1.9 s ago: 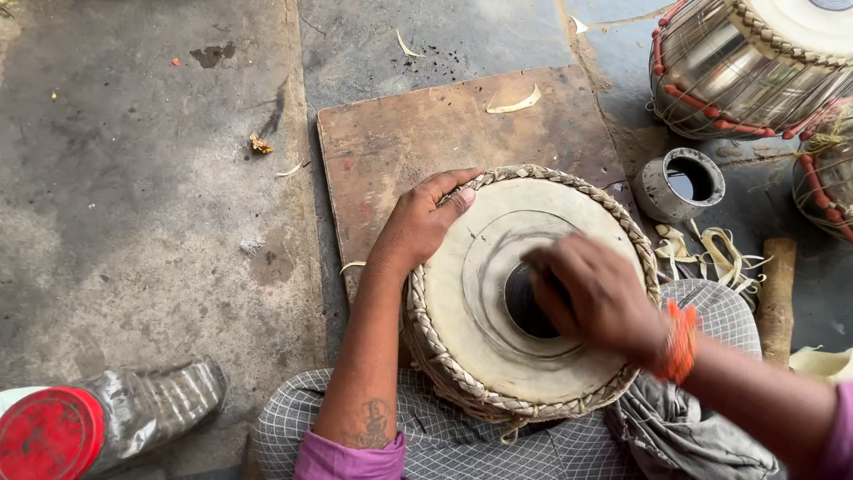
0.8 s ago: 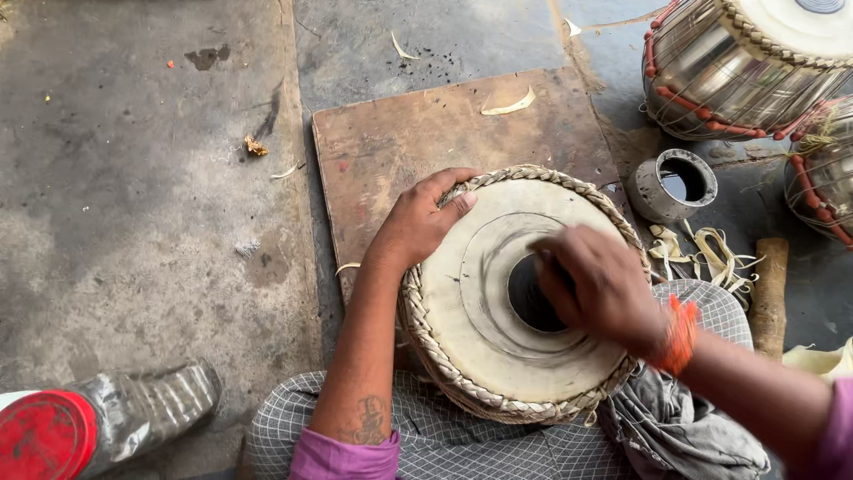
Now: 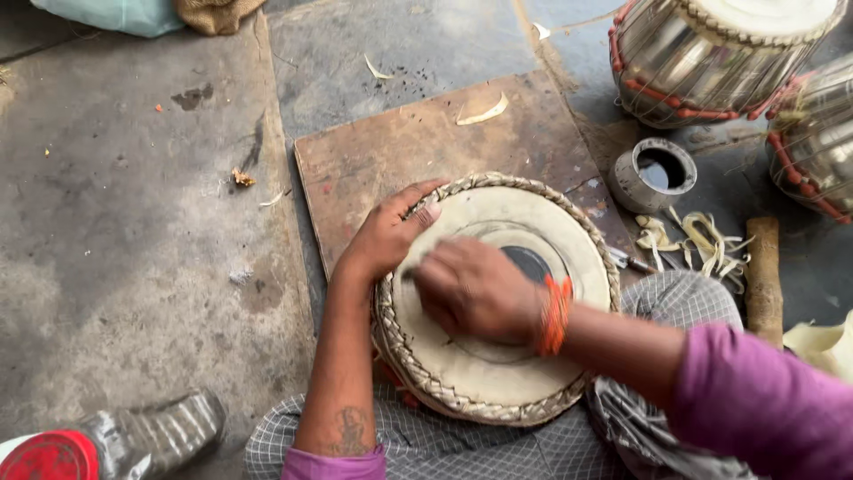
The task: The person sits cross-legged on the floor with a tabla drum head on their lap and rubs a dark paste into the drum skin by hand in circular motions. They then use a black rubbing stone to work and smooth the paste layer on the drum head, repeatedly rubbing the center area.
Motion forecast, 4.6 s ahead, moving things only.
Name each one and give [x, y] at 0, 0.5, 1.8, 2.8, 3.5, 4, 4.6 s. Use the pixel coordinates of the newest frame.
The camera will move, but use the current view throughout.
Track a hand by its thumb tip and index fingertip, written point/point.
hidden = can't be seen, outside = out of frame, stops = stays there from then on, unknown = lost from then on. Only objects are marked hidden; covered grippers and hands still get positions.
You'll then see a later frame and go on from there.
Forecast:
tabla drum with cream skin and braided rim: [496, 297] [499, 296] [494, 293] [491, 287] [511, 293] [518, 286] [519, 294]
black rubbing stone: hidden hidden [468, 205] hidden [493, 247] [491, 238] [508, 260]
left hand: [439, 209]/[446, 180] [437, 208]/[443, 181] [401, 230]/[388, 231] [395, 221]/[387, 216] [427, 208]/[419, 206] [407, 208]/[386, 229] [442, 202]/[441, 194]
right hand: [438, 302]/[428, 285] [451, 324]/[453, 306] [446, 200]/[445, 178] [436, 217]/[420, 194] [474, 246]/[469, 223] [468, 238]/[465, 219] [488, 257]/[487, 241]

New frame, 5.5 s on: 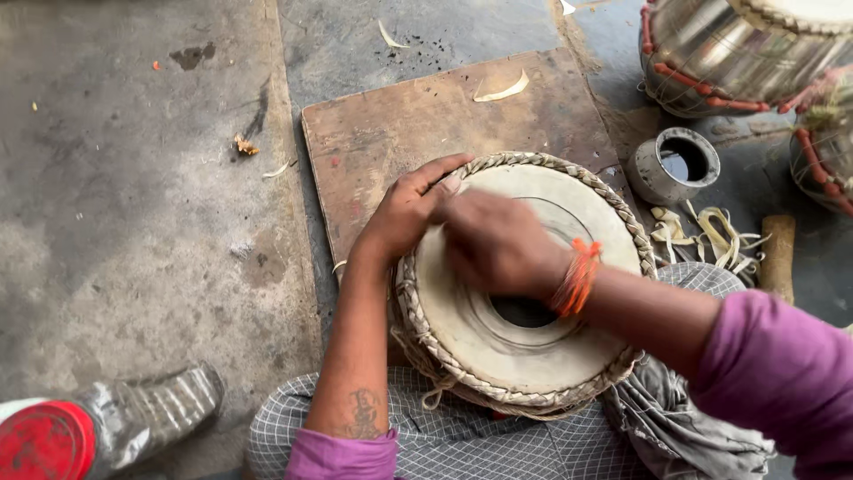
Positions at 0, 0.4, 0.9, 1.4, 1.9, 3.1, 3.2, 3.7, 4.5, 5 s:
tabla drum with cream skin and braided rim: [525, 283] [533, 281] [535, 270] [521, 258] [537, 270] [534, 285] stops
left hand: [460, 184]/[474, 160] [462, 179]/[479, 160] [460, 169]/[471, 149] [442, 163]/[447, 139] [467, 219]/[413, 165] [488, 202]/[479, 169] [496, 199]/[488, 165] [489, 199]/[478, 166] stops
right hand: [442, 265]/[433, 246] [454, 246]/[452, 238] [483, 309]/[482, 292] [492, 223]/[491, 208] [604, 187]/[595, 176] [570, 274]/[546, 256] [566, 262]/[558, 246] [541, 284]/[532, 258] [523, 351]/[490, 308] [523, 282]/[510, 248]

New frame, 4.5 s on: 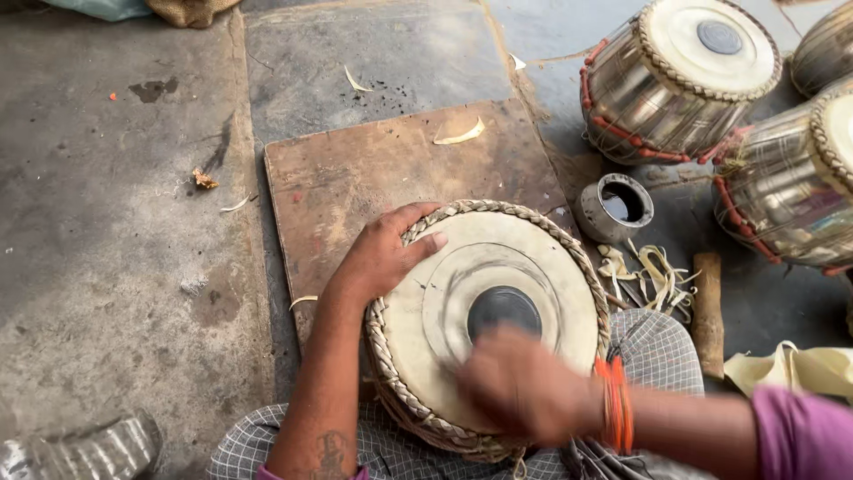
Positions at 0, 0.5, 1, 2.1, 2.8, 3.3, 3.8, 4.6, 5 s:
left hand: [447, 239]/[434, 205] [444, 242]/[433, 208] [439, 242]/[428, 210] [416, 218]/[379, 210] [450, 237]/[421, 182] [447, 247]/[433, 202] [626, 416]/[602, 304] [588, 368]/[548, 290] [432, 229]/[408, 193]
right hand: [475, 390]/[443, 347] [476, 321]/[463, 287] [478, 358]/[474, 338] [466, 349]/[465, 332] [480, 370]/[466, 343] [489, 328]/[489, 304] outside [590, 273]/[586, 256] [475, 378]/[461, 358]

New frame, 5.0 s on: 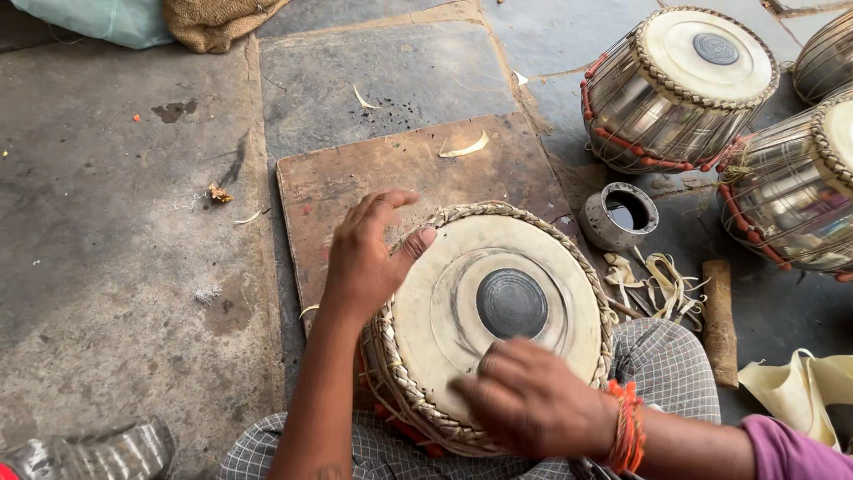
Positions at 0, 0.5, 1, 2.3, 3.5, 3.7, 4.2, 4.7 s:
black rubbing stone: hidden hidden hidden [500, 257] hidden hidden hidden [478, 241]
left hand: [435, 238]/[413, 203] [435, 246]/[435, 217] [428, 238]/[431, 211] [445, 251]/[430, 204] [445, 261]/[420, 220] [445, 260]/[424, 216] [440, 261]/[418, 223] [424, 239]/[394, 216]
right hand: [479, 384]/[465, 363] [448, 274]/[445, 263] [456, 355]/[442, 335] [473, 350]/[463, 324] [460, 424]/[433, 398] [447, 286]/[458, 273] [456, 464]/[426, 433] [452, 339]/[446, 317]

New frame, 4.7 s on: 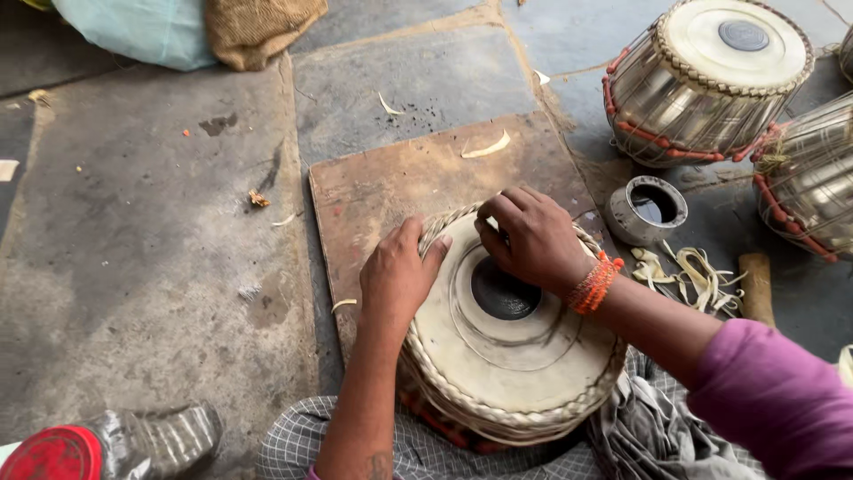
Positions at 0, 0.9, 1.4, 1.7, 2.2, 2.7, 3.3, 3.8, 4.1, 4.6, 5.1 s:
black rubbing stone: [500, 235] [501, 245] [501, 250] [504, 266] hidden hidden hidden [506, 258] hidden hidden hidden
left hand: [448, 234]/[419, 214] [469, 236]/[447, 200] [463, 242]/[442, 218] [461, 244]/[432, 232] [474, 246]/[450, 208] [472, 252]/[458, 208] [466, 246]/[431, 219] [451, 233]/[434, 222] [469, 239]/[463, 205] [448, 234]/[418, 236] [461, 239]/[441, 220]
right hand: [477, 330]/[470, 309] [466, 424]/[479, 406] [484, 385]/[486, 372] [491, 380]/[481, 360] [481, 370]/[473, 338] [463, 356]/[461, 325] [491, 423]/[477, 388] [494, 403]/[482, 378] [493, 402]/[470, 385] [484, 319]/[476, 291] [483, 417]/[458, 398]

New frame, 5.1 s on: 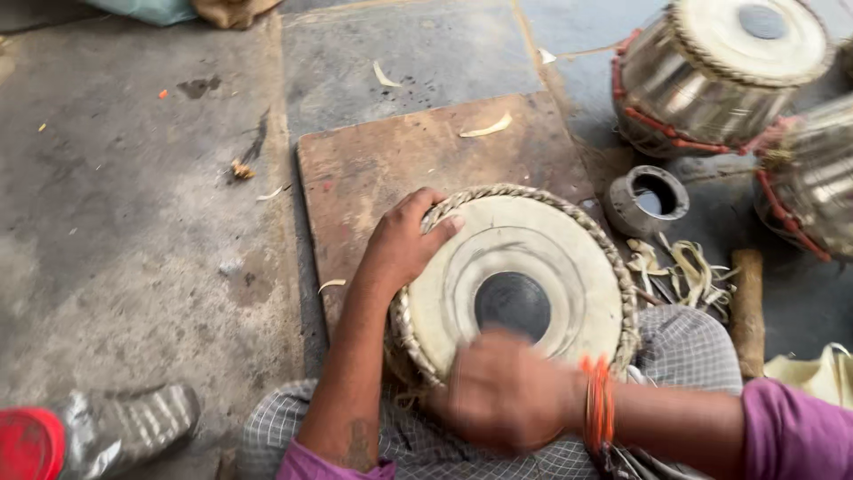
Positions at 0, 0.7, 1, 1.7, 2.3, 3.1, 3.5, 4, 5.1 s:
black rubbing stone: hidden hidden hidden hidden hidden hidden hidden [479, 217] [523, 231]
left hand: [458, 222]/[437, 201] [444, 210]/[419, 211] [448, 213]/[422, 187] [439, 217]/[421, 187] [434, 220]/[416, 202] [444, 221]/[422, 185] [450, 219]/[439, 198] [448, 218]/[448, 180] [444, 222]/[436, 189]
right hand: [473, 406]/[449, 387] [437, 360]/[418, 336] [464, 377]/[464, 358] [451, 422]/[436, 392] [447, 285]/[457, 272] [454, 378]/[472, 355] [466, 362]/[459, 344] [452, 224]/[465, 206] [497, 260]/[501, 245]

